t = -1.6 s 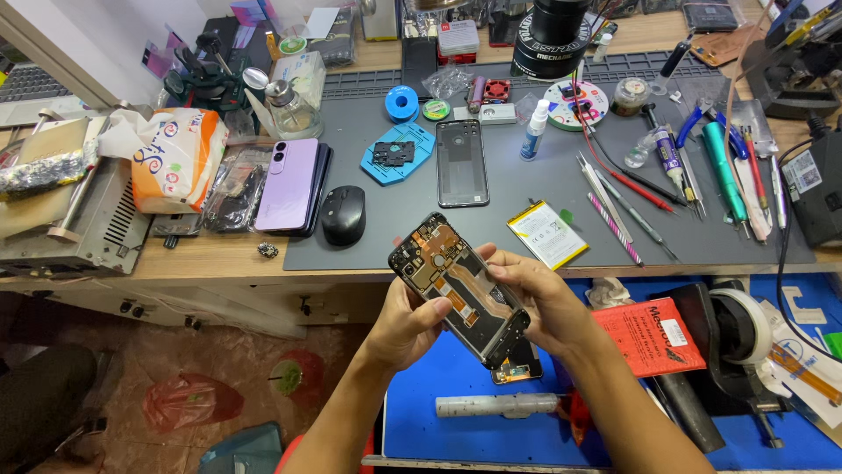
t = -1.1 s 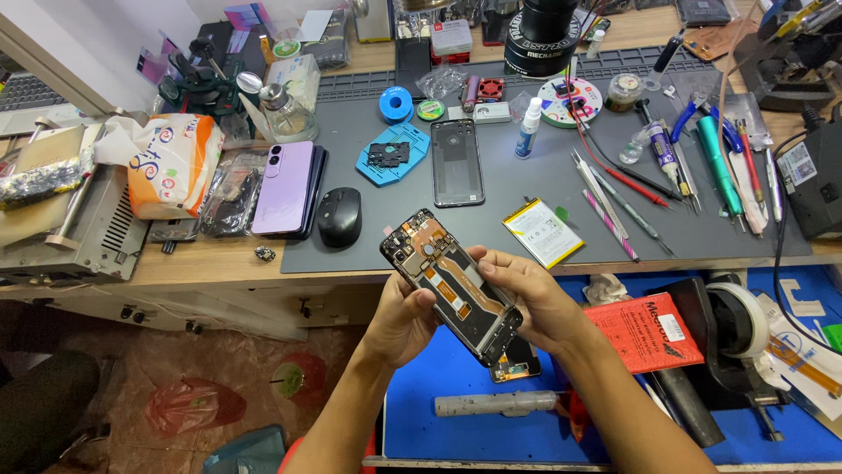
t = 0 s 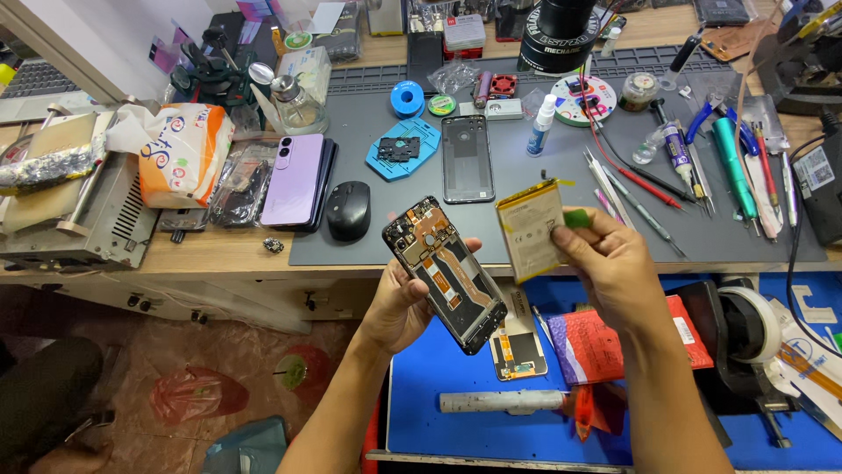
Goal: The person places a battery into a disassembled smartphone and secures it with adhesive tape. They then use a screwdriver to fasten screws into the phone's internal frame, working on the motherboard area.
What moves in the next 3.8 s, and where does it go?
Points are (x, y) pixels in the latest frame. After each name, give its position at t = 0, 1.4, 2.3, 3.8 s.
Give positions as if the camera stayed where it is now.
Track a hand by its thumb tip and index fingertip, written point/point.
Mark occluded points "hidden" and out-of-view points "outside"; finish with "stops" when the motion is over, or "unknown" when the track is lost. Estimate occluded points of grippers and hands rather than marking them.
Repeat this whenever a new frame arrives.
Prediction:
disassembled black smartphone: (443, 274) (425, 278) (443, 267) (445, 285)
white and yellow phone battery: (534, 232) (438, 292) (448, 283) (450, 304)
left hand: (425, 282)/(454, 232) (387, 282)/(437, 233) (457, 271)/(451, 238) (456, 264)/(455, 247)
right hand: (547, 228)/(546, 201) (514, 251)/(518, 270) (459, 283)/(464, 290) (459, 261)/(464, 249)

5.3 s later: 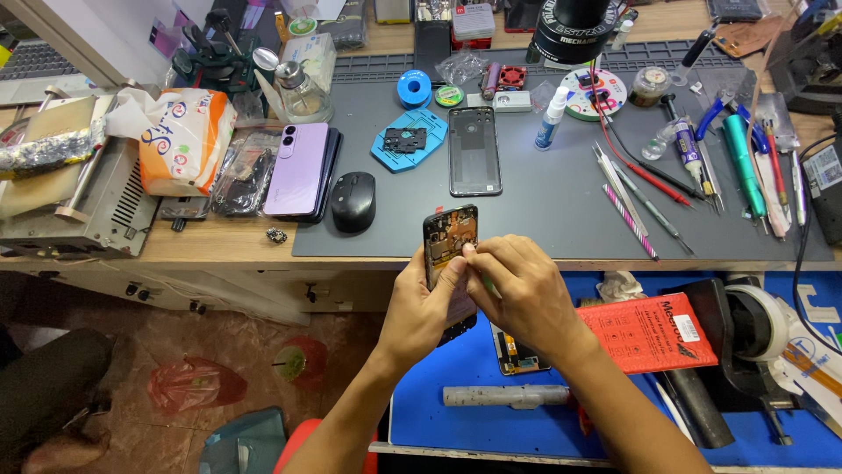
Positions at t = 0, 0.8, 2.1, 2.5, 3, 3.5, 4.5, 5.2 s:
disassembled black smartphone: (451, 270) (439, 268) (434, 258) (457, 233) (480, 218) (463, 230) (430, 248) (398, 284)
white and yellow phone battery: (455, 288) (444, 282) (439, 274) (461, 248) (482, 234) (467, 245) (440, 260) hidden
left hand: (460, 260)/(463, 239) (468, 256)/(449, 242) (435, 244)/(437, 220) (452, 253)/(447, 214) (345, 224)/(387, 270) (470, 313)/(457, 219) (403, 249)/(441, 216) (382, 281)/(389, 271)
right hand: (465, 267)/(464, 261) (458, 274)/(458, 274) (455, 260)/(445, 266) (483, 235)/(467, 243) (506, 219)/(489, 230) (492, 230)/(474, 238) (437, 297)/(444, 262) (439, 326)/(437, 299)

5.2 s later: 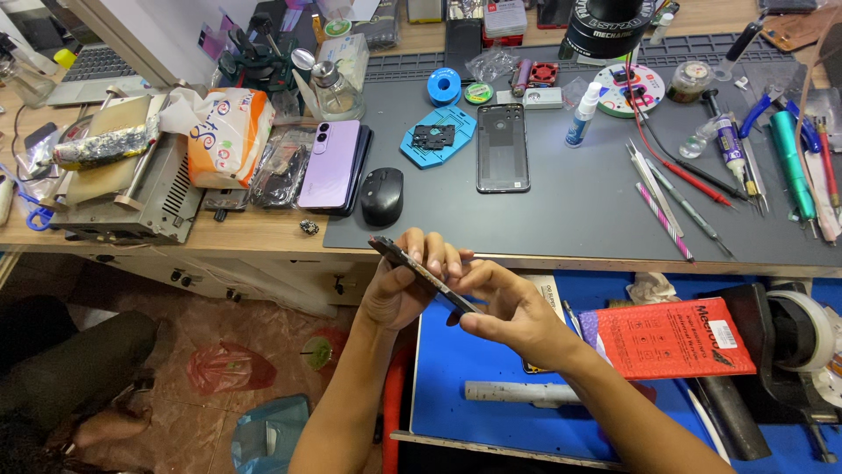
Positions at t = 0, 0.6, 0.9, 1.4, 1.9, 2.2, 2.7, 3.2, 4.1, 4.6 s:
disassembled black smartphone: (424, 275) (443, 286) (457, 284) (464, 284) (465, 293) stops
metal tweezers: (654, 191) (654, 191) (654, 191) (658, 184) (696, 205) (566, 251) (540, 258) stops
left hand: (408, 271)/(415, 263) (440, 255)/(433, 257) (459, 254)/(453, 259) (471, 255)/(464, 260) (463, 262)/(459, 264) (469, 264)/(464, 266) (472, 267)/(465, 267) (476, 263)/(468, 265) stops
right hand: (462, 317)/(461, 292) (481, 287)/(466, 280) (691, 201)/(694, 195) (658, 198)/(669, 196) (632, 209)/(643, 189) (522, 268)/(516, 257) (503, 272)/(500, 264) stops

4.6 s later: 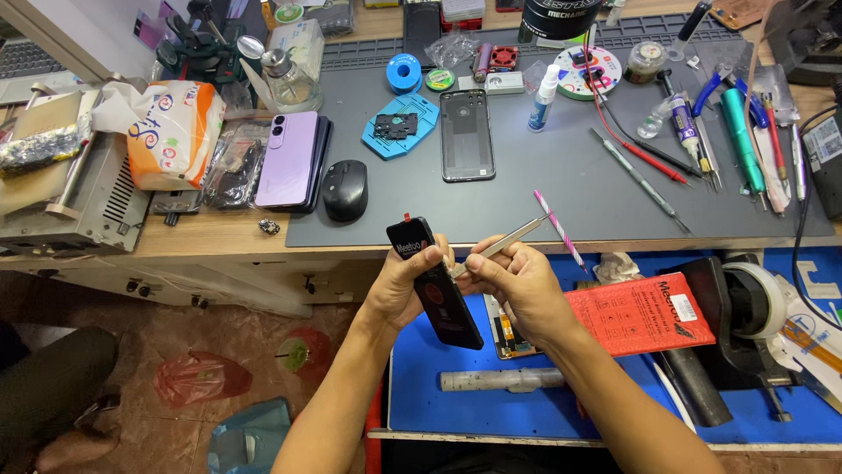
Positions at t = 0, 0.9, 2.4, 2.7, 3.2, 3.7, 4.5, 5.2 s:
disassembled black smartphone: (435, 283) (436, 280) (435, 280) (435, 280) (428, 263) (435, 267) (411, 249) (434, 258)
metal tweezers: (503, 244) (502, 242) (501, 242) (501, 243) (608, 166) (631, 189) stops
pink and white striped tool: (559, 228) (559, 228) (559, 228) (559, 228) (559, 228) (559, 228) (556, 223) (658, 179)
left hand: (448, 252)/(439, 260) (446, 245)/(440, 255) (446, 246)/(439, 252) (446, 244)/(440, 251) (435, 228)/(429, 224) (445, 230)/(447, 222) (395, 215)/(412, 202) (424, 239)/(440, 234)
right hand: (469, 257)/(469, 250) (470, 255)/(472, 249) (468, 255)/(470, 248) (469, 254)/(471, 247) (578, 203)/(578, 188) (494, 263)/(485, 238) (542, 220)/(563, 196) (457, 287)/(458, 272)

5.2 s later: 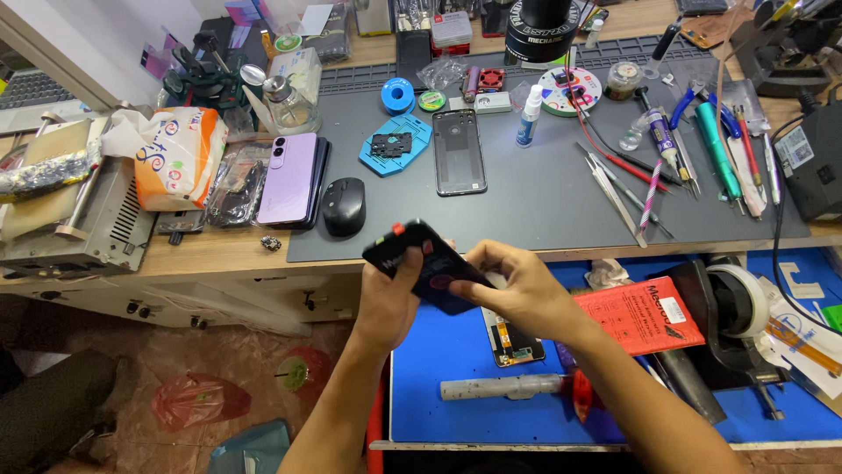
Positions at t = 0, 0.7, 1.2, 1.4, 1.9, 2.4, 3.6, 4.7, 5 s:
disassembled black smartphone: (429, 267) (508, 222) stops
white and yellow phone battery: hidden (525, 219) (518, 224) (508, 212) stops
black motherboard cover plate: (391, 145) (391, 145) (391, 145) (391, 145) (386, 130) (451, 182) (462, 221) stops
left hand: (418, 249)/(433, 243) (496, 263)/(486, 234) (489, 263)/(478, 238) (386, 155)/(392, 129) (383, 143)/(377, 111) (429, 186)/(455, 184) (451, 249)/(449, 194) (449, 240)/(455, 211) (447, 240)/(453, 215)
right hand: (452, 294)/(453, 280) (527, 230)/(529, 230) (528, 253)/(522, 232) (544, 255)/(540, 234) (582, 257)/(576, 237) (517, 222)/(519, 206) (478, 244)/(471, 210) (475, 245)/(474, 209) (478, 247)/(476, 198)

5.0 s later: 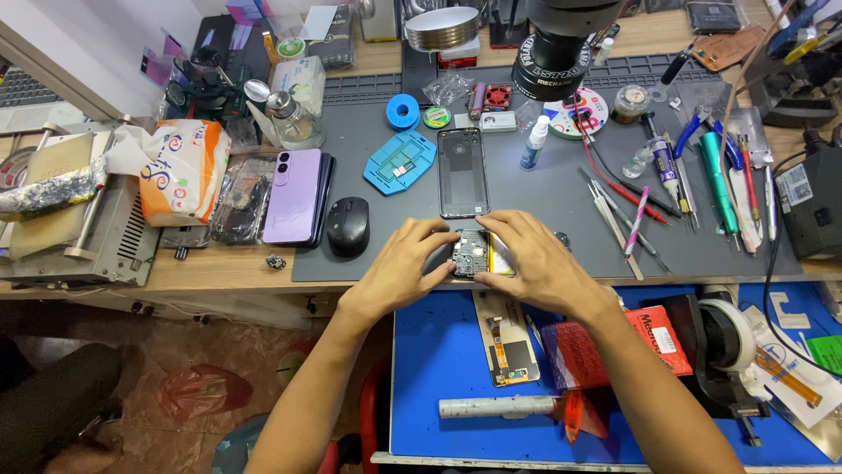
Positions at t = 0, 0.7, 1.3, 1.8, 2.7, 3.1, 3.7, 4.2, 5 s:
left hand: (449, 267)/(456, 241) (429, 253)/(454, 243) (455, 253)/(452, 246) (458, 273)/(453, 248) (454, 275)/(452, 248) (458, 275)/(454, 248) (447, 248)/(458, 244) (442, 238)/(452, 223) (420, 231)/(427, 217)
right hand: (480, 277)/(479, 227) (479, 252)/(475, 241) (476, 270)/(478, 237) (467, 276)/(476, 231) (458, 275)/(472, 229) (460, 274)/(475, 229) (494, 250)/(485, 238) (594, 223)/(589, 216) (617, 383)/(604, 317)

